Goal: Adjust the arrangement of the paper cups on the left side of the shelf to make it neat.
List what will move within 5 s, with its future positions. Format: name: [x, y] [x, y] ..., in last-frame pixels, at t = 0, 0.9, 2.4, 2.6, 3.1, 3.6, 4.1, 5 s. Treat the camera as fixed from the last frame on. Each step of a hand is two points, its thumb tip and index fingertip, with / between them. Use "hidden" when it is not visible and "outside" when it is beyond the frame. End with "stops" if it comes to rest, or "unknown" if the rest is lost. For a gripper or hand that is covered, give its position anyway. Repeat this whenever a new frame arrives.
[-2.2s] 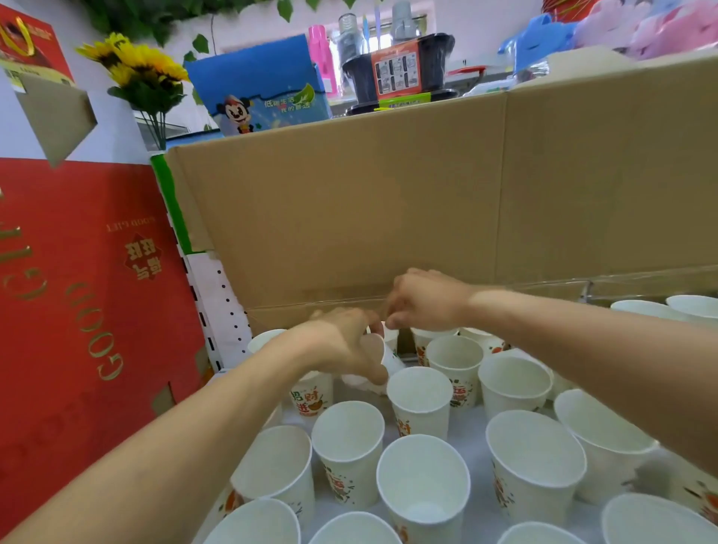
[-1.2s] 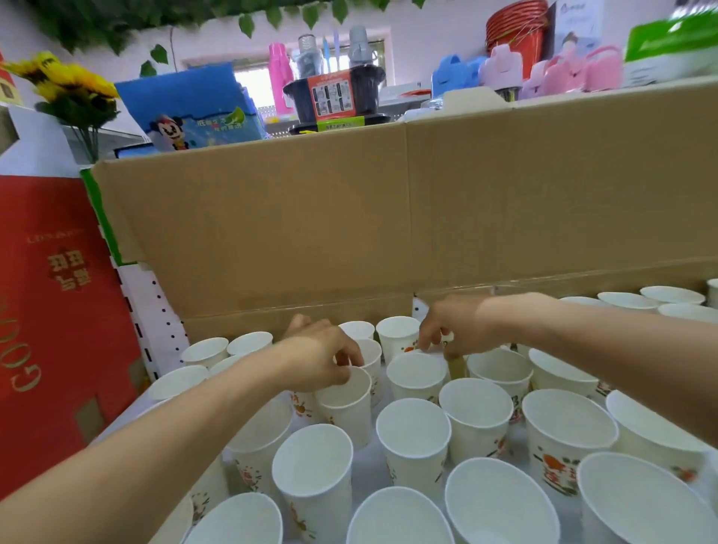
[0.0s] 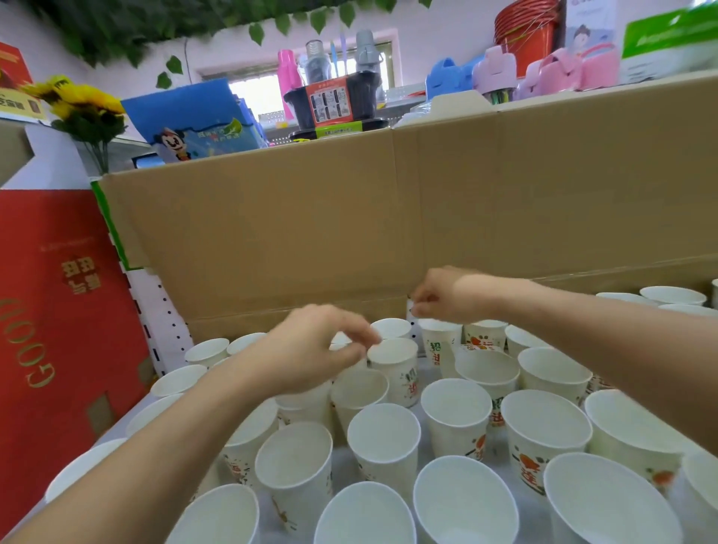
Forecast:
white printed paper cup: hidden hidden hidden hidden hidden [173, 355] [173, 355] [207, 356]
white printed paper cup: hidden hidden hidden hidden [300, 344] [300, 344] [300, 344] [280, 351]
left hand: [364, 342]/[385, 344] [467, 328]/[459, 337] [590, 385]/[564, 352] [531, 391]/[517, 348] [217, 341]/[231, 342] [221, 378]/[208, 399] [192, 311]/[198, 319] [225, 347]/[226, 336]
right hand: [413, 311]/[432, 321] [543, 308]/[549, 316] [679, 337]/[642, 330] [568, 336]/[532, 317] [305, 354]/[297, 353] [263, 386]/[274, 395] [269, 321]/[267, 329] [285, 347]/[284, 351]

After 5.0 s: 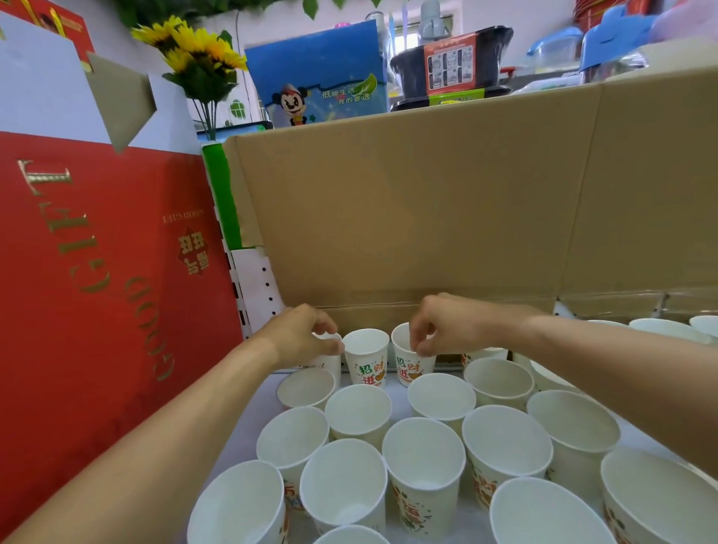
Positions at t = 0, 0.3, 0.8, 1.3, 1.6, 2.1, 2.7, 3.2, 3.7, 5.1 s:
white printed paper cup: [485, 357] [485, 357] [461, 350] [470, 344] [477, 348] [485, 336] stops
white printed paper cup: [541, 342] [541, 342] [542, 342] [542, 342] [527, 342] [522, 342] hidden hidden hidden hidden
white printed paper cup: [359, 413] [359, 413] [359, 413] [359, 413] [359, 413] [359, 413] [359, 413] [361, 398] [368, 395] [369, 394]
left hand: [345, 344]/[338, 330] [375, 331]/[378, 324] [413, 346]/[413, 342] [452, 341]/[458, 330] [492, 335]/[491, 346] [509, 355]/[521, 363] [318, 367]/[328, 368] [307, 385]/[326, 384] [294, 390]/[316, 391] [306, 393]/[315, 385]
right hand: [418, 350]/[417, 354] [450, 320]/[478, 326] [472, 349]/[480, 355] [518, 328]/[536, 330] [514, 348]/[533, 344] [514, 341]/[551, 341] [379, 392]/[368, 392] [374, 385]/[395, 392] [392, 378]/[369, 399] [356, 389]/[362, 396]

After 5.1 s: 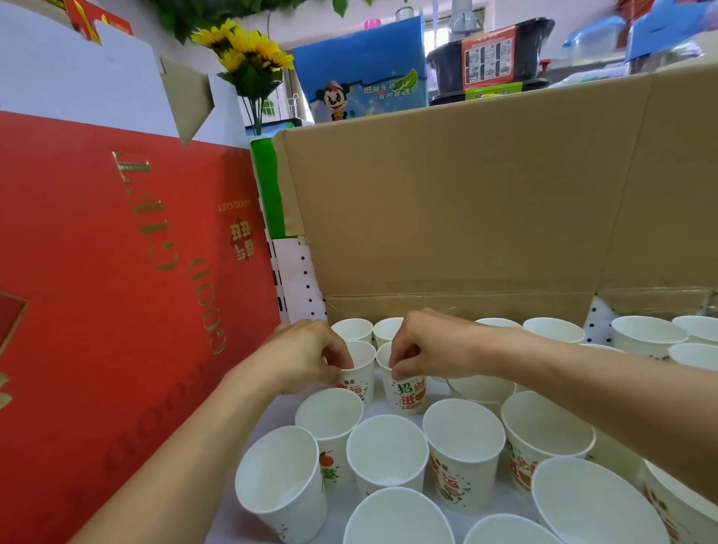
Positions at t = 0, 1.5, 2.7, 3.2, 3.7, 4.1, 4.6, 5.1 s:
white printed paper cup: hidden [520, 370] [538, 376] [542, 377] [540, 376] [540, 374] hidden hidden
white printed paper cup: hidden hidden [618, 369] [621, 372] [597, 356] [598, 360] hidden hidden
white printed paper cup: hidden [615, 422] [615, 422] [646, 417] [631, 410] [631, 410] hidden hidden
left hand: [344, 374]/[352, 366] [474, 385]/[478, 377] [553, 361]/[552, 366] [530, 372]/[544, 376] [546, 376]/[548, 375] [539, 372]/[542, 361] [367, 416]/[366, 377] [359, 423]/[335, 381]
right hand: [393, 372]/[398, 378] [534, 387]/[545, 393] [591, 348]/[617, 364] [691, 444]/[717, 441] [585, 361]/[633, 368] [614, 380]/[619, 383] [449, 445]/[418, 395] [373, 439]/[350, 402]

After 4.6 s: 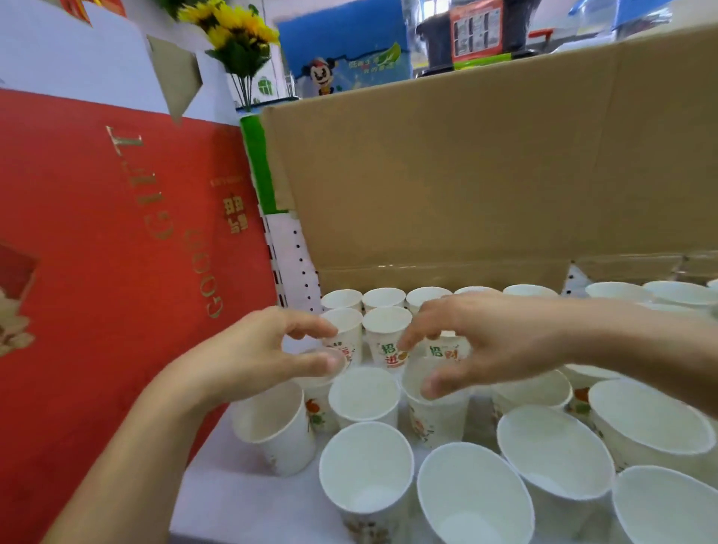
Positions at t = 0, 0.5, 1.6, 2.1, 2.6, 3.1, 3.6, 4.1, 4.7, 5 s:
white printed paper cup: [317, 404] [318, 388] [317, 379] [319, 379] [321, 378] [326, 375] [326, 373] [322, 353] stops
white printed paper cup: [365, 398] [370, 399] [372, 399] [378, 384] [373, 382] [384, 376] [382, 375] [386, 388] stops
white printed paper cup: [435, 406] [435, 406] [435, 406] [435, 406] [435, 406] [435, 406] [435, 406] [435, 406] [457, 393] [459, 388]
left hand: [343, 364]/[346, 334] [341, 375]/[322, 342] [335, 373]/[319, 334] [337, 367]/[319, 330] [341, 363]/[322, 327] [348, 366]/[324, 326] [347, 365]/[323, 325] [386, 360]/[386, 335] [448, 370]/[471, 364] [469, 378]/[474, 374]
right hand: [414, 386]/[391, 348] [352, 387]/[333, 358] [338, 411]/[341, 365] [376, 337]/[358, 342] [353, 353]/[357, 322] [348, 365]/[370, 311] [348, 365]/[374, 316] [416, 347]/[427, 346] [532, 400]/[541, 399] [552, 399]/[555, 399]

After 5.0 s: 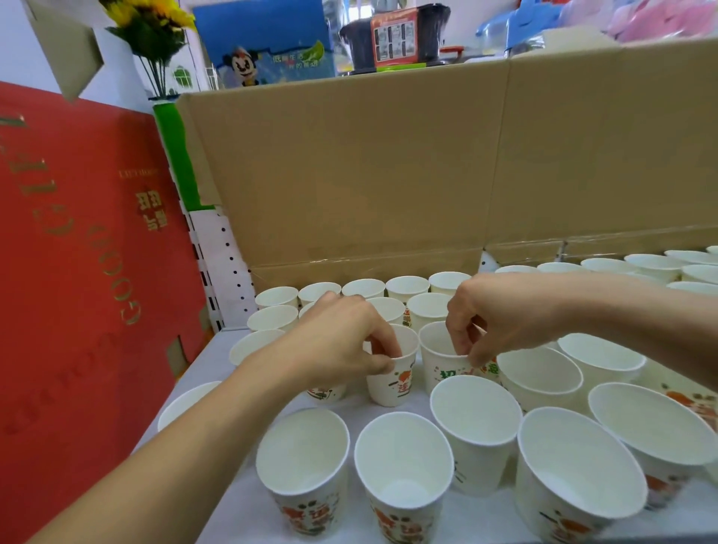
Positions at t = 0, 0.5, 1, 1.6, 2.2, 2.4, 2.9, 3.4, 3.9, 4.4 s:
white printed paper cup: hidden [508, 342] [498, 329] [532, 331] stops
white printed paper cup: [188, 409] [188, 409] [188, 409] [188, 409] [188, 409] [188, 409] [188, 409] [207, 456] [221, 450] [236, 424]
white printed paper cup: [305, 469] [305, 469] [305, 469] [305, 469] [305, 469] [305, 469] [305, 469] [314, 434] [314, 423] [315, 412]
left hand: [399, 356]/[404, 352] [413, 349]/[409, 332] [453, 348]/[451, 341] [461, 363]/[455, 341] [453, 333]/[453, 306] [396, 308]/[396, 281] [247, 422]/[192, 352] [262, 459]/[225, 356] [256, 442]/[232, 351] [252, 423]/[241, 356]
right hand: [469, 365]/[471, 364] [469, 331]/[465, 328] [501, 350]/[505, 339] [503, 287]/[497, 290] [475, 281]/[461, 274] [432, 306]/[411, 298] [248, 511]/[263, 397] [284, 458]/[280, 353] [271, 424]/[299, 343] [277, 414]/[303, 338]

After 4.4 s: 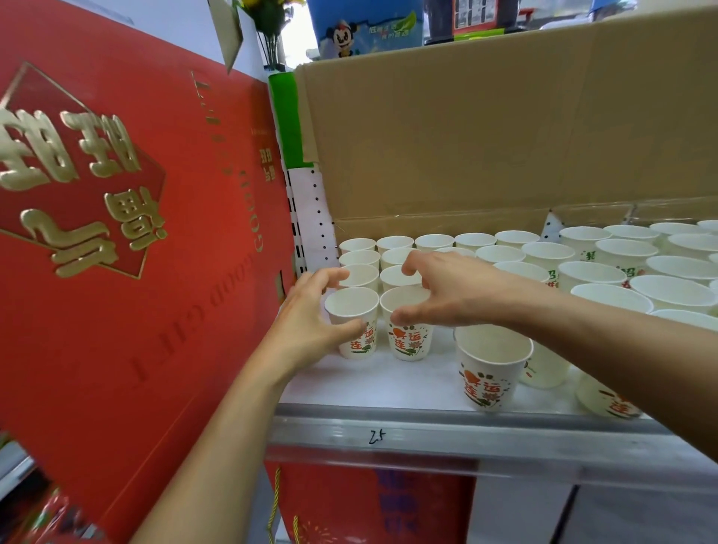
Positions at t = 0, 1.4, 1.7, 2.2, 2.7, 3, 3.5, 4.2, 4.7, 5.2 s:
white printed paper cup: [513, 293] [513, 293] [513, 293] [513, 293] [513, 293] [514, 295] [551, 284] stops
white printed paper cup: [353, 321] [356, 303] stops
white printed paper cup: [408, 322] [409, 305] stops
white printed paper cup: [491, 366] [363, 352] [345, 363] [348, 366] [378, 359] stops
white printed paper cup: [545, 362] [435, 346] [406, 359] [409, 364] [427, 365] stops
white printed paper cup: [610, 395] [610, 395] [610, 395] [610, 395] [610, 395] [610, 395] [610, 395] [492, 328] [482, 320] [479, 311]
white printed paper cup: [608, 306] [608, 306] [608, 306] [608, 306] [608, 306] [608, 306] [608, 306] [613, 330] [554, 326] [570, 319]
left hand: [363, 323]/[352, 276] [361, 356]/[372, 340] [349, 364]/[356, 350] [369, 375]/[359, 346] [485, 271]/[482, 262] [480, 283]/[483, 279] [611, 319]/[603, 296] [506, 310]/[512, 304] [486, 306]/[492, 299] [682, 334]/[678, 293]
right hand: [386, 313]/[399, 265] [460, 328]/[458, 335] [425, 353]/[418, 357] [437, 350]/[416, 352] [540, 270]/[529, 267] [533, 283]/[524, 285] [610, 290]/[603, 293] [616, 303]/[617, 311] [543, 307]/[538, 312] [715, 281]/[692, 281]

